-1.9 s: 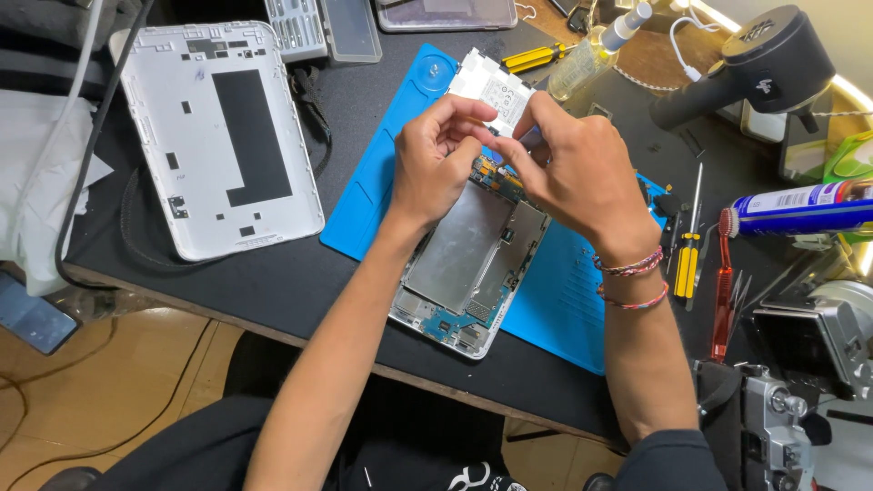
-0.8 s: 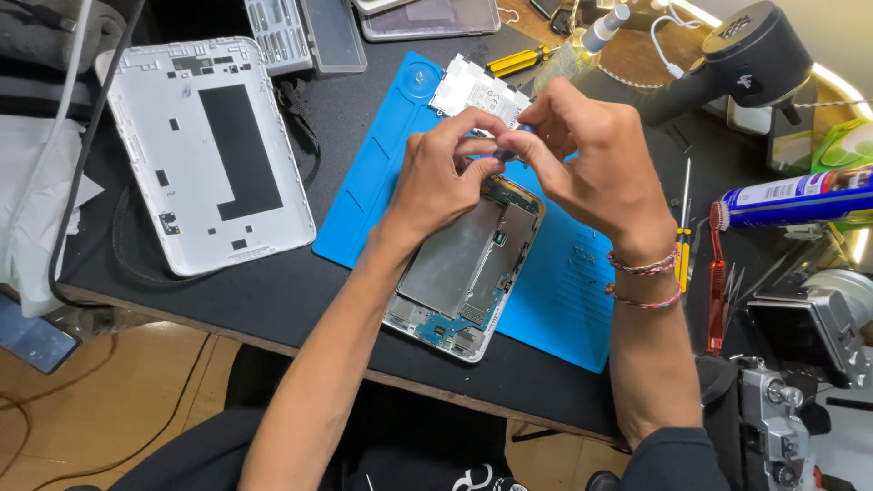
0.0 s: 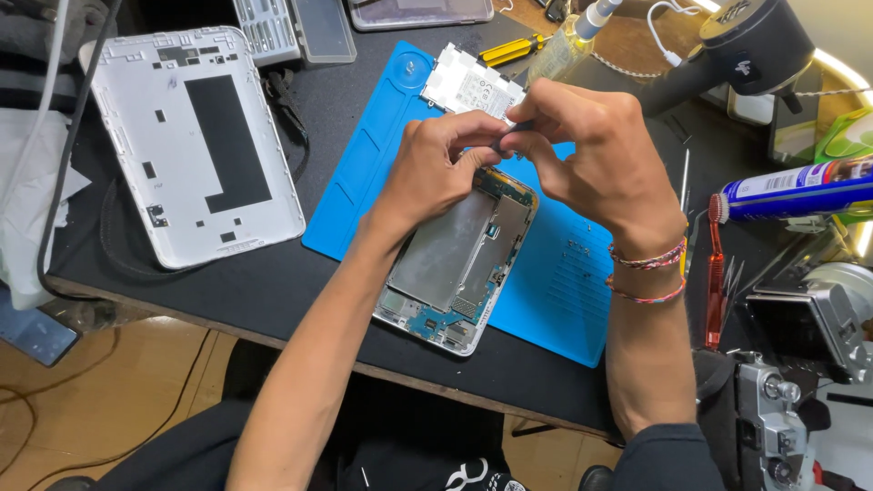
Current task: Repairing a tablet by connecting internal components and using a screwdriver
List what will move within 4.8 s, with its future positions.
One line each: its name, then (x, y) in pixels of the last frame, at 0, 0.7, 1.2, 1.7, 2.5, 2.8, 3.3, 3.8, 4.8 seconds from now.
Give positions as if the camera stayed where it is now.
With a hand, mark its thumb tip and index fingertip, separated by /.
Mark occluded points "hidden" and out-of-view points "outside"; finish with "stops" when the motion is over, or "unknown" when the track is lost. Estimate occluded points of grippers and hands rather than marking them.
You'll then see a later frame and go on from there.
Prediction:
blue precision screwdriver: (510, 134) (508, 132) (504, 136) (512, 133) (511, 137) (513, 133) (495, 141) (489, 145) (502, 133)
left hand: (494, 153)/(512, 138) (493, 159)/(504, 146) (489, 158)/(506, 146) (490, 156)/(510, 148) (494, 154)/(504, 127) stops
right hand: (509, 134)/(528, 133) (516, 132)/(509, 127) (506, 135)/(512, 132) (496, 141)/(527, 135) (531, 136)/(515, 131) (520, 136)/(502, 131) (510, 131)/(500, 129) (496, 133)/(489, 133) (515, 128)/(499, 121)

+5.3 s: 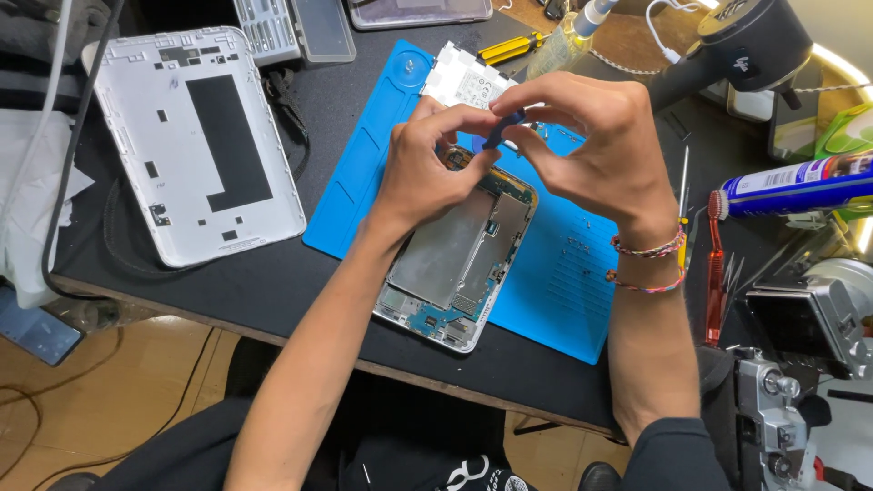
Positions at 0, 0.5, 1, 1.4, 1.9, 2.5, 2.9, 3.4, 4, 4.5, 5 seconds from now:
right hand: (512, 124)/(498, 107) (503, 128)/(503, 113) (496, 133)/(499, 105) (505, 126)/(503, 108) (487, 133)/(507, 104) (507, 121)/(508, 107) (495, 129)/(507, 107) (516, 120)/(501, 106) (487, 134)/(496, 107) stops

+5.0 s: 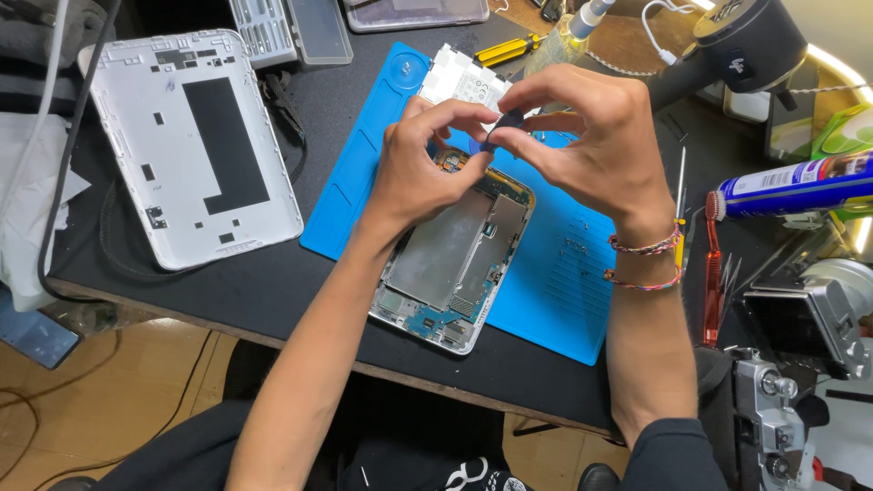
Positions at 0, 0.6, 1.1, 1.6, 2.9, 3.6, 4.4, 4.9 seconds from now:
left hand: (488, 152)/(498, 118) (485, 155)/(497, 115) (489, 158)/(498, 121) (485, 154)/(499, 117) (446, 148)/(485, 117) (488, 163)/(500, 119) stops
right hand: (484, 138)/(503, 110) (504, 130)/(502, 116) (484, 141)/(505, 117) (486, 135)/(507, 111) (491, 133)/(496, 120) (482, 141)/(504, 113) (505, 141)/(493, 129) (510, 137)/(492, 129)

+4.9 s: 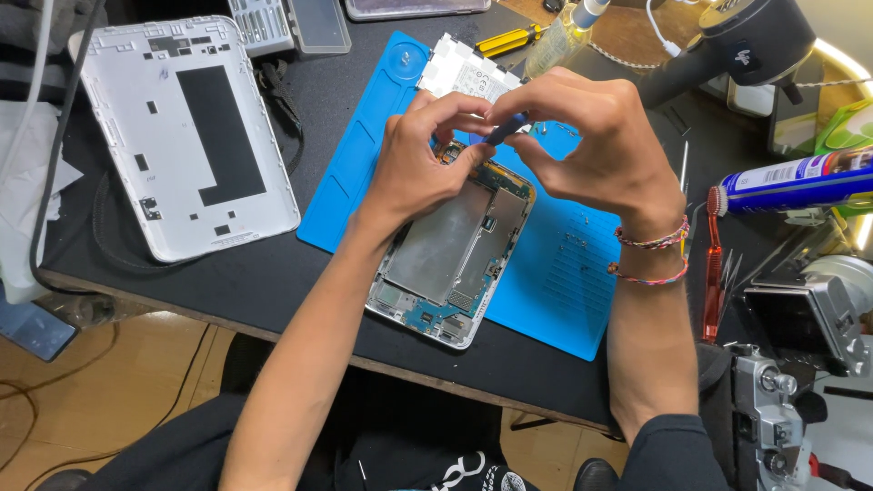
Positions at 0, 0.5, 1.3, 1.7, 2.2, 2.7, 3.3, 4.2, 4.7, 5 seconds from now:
left hand: (490, 149)/(494, 115) (483, 147)/(497, 119) (492, 149)/(496, 107) (489, 156)/(495, 110) (490, 152)/(495, 111) (470, 148)/(495, 110) (469, 147)/(497, 110) (475, 144)/(495, 117) (485, 152)/(492, 115) (490, 152)/(497, 117)
right hand: (511, 129)/(493, 120) (484, 127)/(507, 103) (505, 123)/(493, 103) (488, 128)/(496, 105) (495, 127)/(496, 100) (501, 121)/(500, 103) (505, 119)/(502, 106) (508, 120)/(501, 109) (497, 131)/(491, 126) (506, 132)/(498, 120)

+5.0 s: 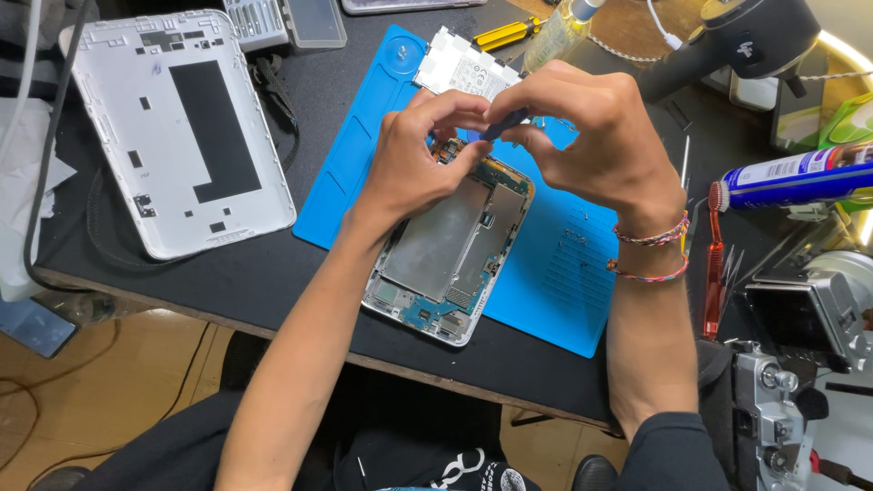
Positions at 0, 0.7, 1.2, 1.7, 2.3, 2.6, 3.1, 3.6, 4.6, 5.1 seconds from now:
blue precision screwdriver: (505, 123) (504, 120) (509, 118) (512, 112) (509, 116) (511, 119) (518, 123) (517, 122) (502, 98) (461, 91)
left hand: (487, 146)/(494, 111) (484, 146)/(492, 105) (489, 147)/(490, 105) (477, 143)/(494, 101) (439, 135)/(473, 113) (440, 139)/(471, 123) (445, 142)/(469, 125) (443, 143)/(470, 126) (473, 126)/(475, 101) (435, 82)/(433, 89)
right hand: (503, 126)/(494, 114) (507, 123)/(491, 104) (494, 126)/(494, 101) (485, 122)/(503, 97) (522, 116)/(503, 103) (525, 121)/(504, 106) (502, 133)/(515, 111) (501, 127)/(515, 115) (505, 87)/(539, 76) (489, 153)/(482, 150)

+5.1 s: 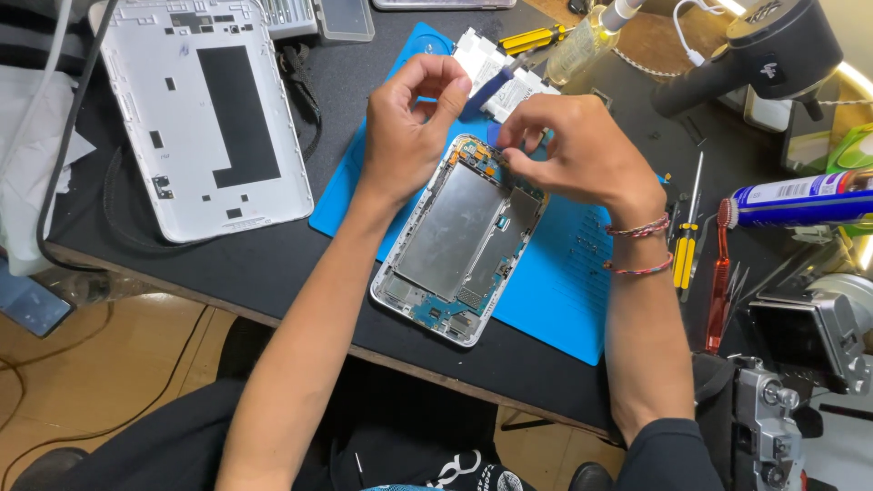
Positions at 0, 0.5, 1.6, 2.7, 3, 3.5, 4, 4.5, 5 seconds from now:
left hand: (466, 82)/(462, 88) (473, 110)/(474, 112) (473, 128)/(484, 124) (491, 144)/(500, 141) (491, 144)/(500, 141) (500, 154)/(504, 149) (498, 156)/(503, 148) (465, 129)/(480, 129) (449, 121)/(467, 114)
right hand: (512, 156)/(505, 152) (506, 162)/(500, 158) (505, 154)/(507, 153) (595, 179)/(595, 179) (576, 188)/(588, 191) (603, 199)/(607, 199) (639, 189)/(628, 193) (572, 162)/(563, 162) (535, 145)/(534, 134)

